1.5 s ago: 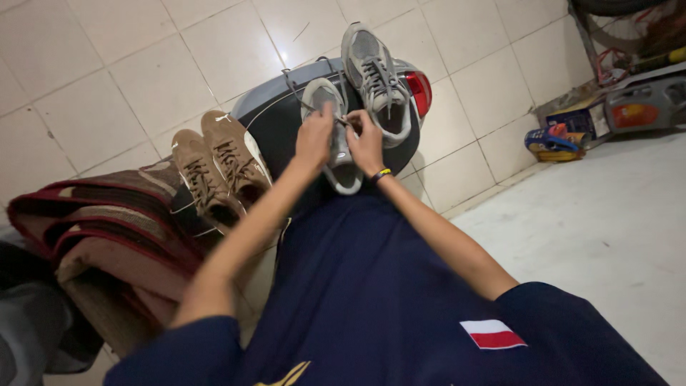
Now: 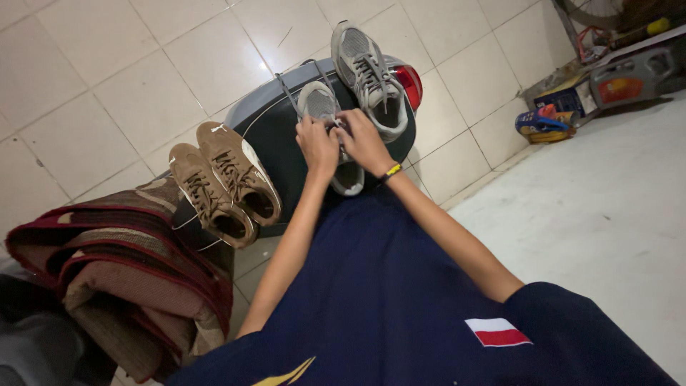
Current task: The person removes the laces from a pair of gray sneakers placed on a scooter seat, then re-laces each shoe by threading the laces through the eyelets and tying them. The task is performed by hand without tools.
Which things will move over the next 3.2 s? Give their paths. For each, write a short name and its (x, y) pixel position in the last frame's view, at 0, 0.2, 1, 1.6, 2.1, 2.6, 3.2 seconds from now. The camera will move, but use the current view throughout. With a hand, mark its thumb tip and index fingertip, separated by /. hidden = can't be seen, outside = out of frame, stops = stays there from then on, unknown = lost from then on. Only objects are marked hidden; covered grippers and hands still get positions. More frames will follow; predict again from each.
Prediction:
left hand: (334, 129)/(331, 122) (335, 129)/(330, 124) (340, 136)/(336, 137) (337, 143)/(339, 139) (333, 146)/(336, 140) (327, 131)/(328, 128) (321, 131)/(293, 121)
right hand: (340, 130)/(340, 118) (338, 129)/(335, 114) (344, 121)/(342, 117) (349, 133)/(344, 128) (348, 132)/(347, 128) (334, 131)/(333, 126) (333, 133)/(327, 131)

